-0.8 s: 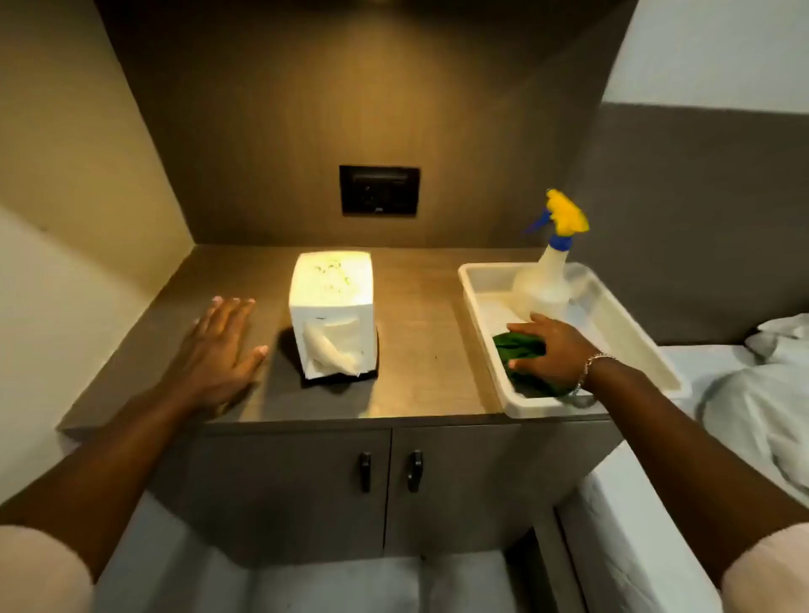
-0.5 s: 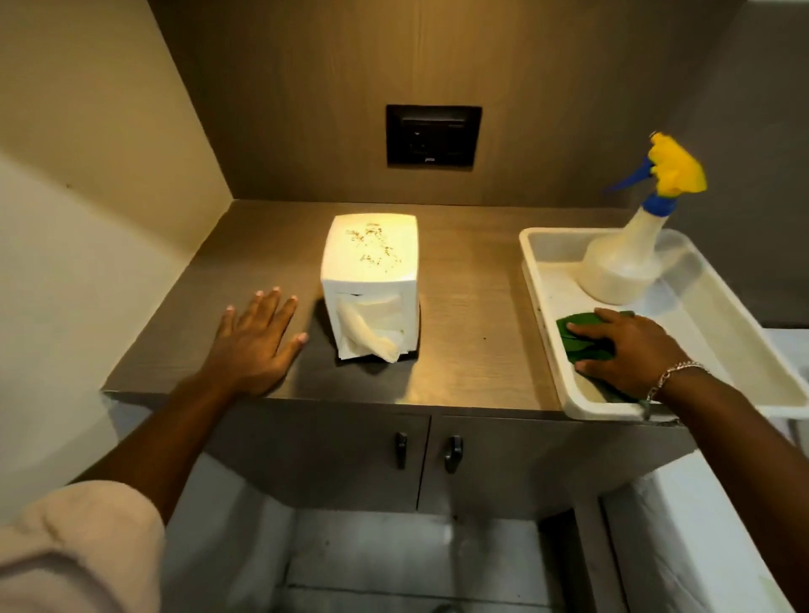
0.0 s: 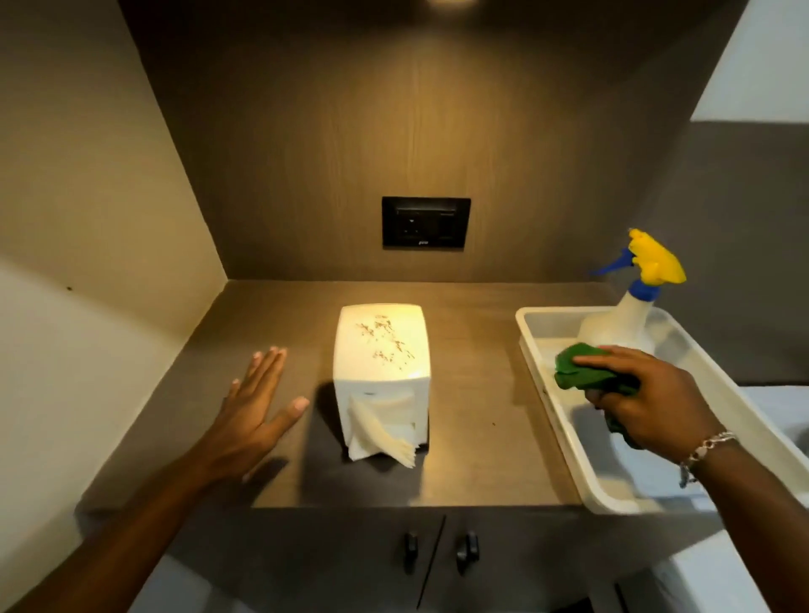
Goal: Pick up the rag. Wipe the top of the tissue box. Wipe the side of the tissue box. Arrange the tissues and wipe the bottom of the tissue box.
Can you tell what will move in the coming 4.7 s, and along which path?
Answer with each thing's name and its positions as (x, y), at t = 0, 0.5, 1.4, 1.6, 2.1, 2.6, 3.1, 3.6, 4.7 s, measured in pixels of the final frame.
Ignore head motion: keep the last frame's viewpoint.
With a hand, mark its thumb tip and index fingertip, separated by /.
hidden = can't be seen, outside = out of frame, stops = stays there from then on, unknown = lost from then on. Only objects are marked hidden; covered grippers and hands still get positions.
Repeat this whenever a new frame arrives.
green cleaning rag: (594, 379) (381, 311) (408, 322) (368, 314) (470, 390) (452, 410) (429, 399) (426, 399) (453, 497)
left hand: (305, 399)/(282, 345) (354, 389)/(350, 287) (353, 392)/(356, 291) (350, 393)/(357, 289) (400, 393)/(408, 297) (427, 351)/(445, 302) (410, 330)/(421, 297) (405, 329)/(419, 296) (411, 400)/(427, 309)
right hand: (595, 399)/(575, 360) (371, 325)/(358, 283) (409, 325)/(389, 319) (363, 325)/(346, 312) (469, 403)/(454, 369) (458, 388)/(463, 360) (418, 405)/(427, 366) (420, 400)/(426, 373) (455, 469)/(463, 447)

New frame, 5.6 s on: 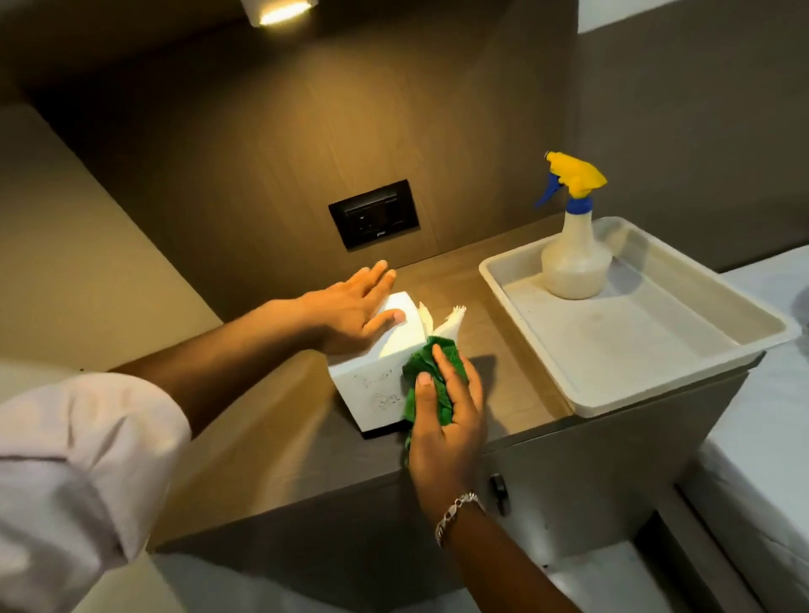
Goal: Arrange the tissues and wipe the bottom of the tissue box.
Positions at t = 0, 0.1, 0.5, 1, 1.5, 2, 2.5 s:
green cleaning rag: (430, 379) (416, 383) (380, 391) (367, 374) (385, 365) (304, 453) (579, 302)
left hand: (405, 315)/(398, 273) (400, 322)/(422, 281) (404, 325)/(433, 285) (402, 324)/(432, 284) (400, 322)/(431, 285) (400, 323)/(428, 284) (389, 313)/(377, 280)
right hand: (426, 374)/(437, 345) (414, 376)/(435, 339) (378, 392)/(406, 361) (365, 381)/(398, 351) (378, 367)/(413, 344) (306, 437)/(312, 408) (565, 291)/(548, 271)

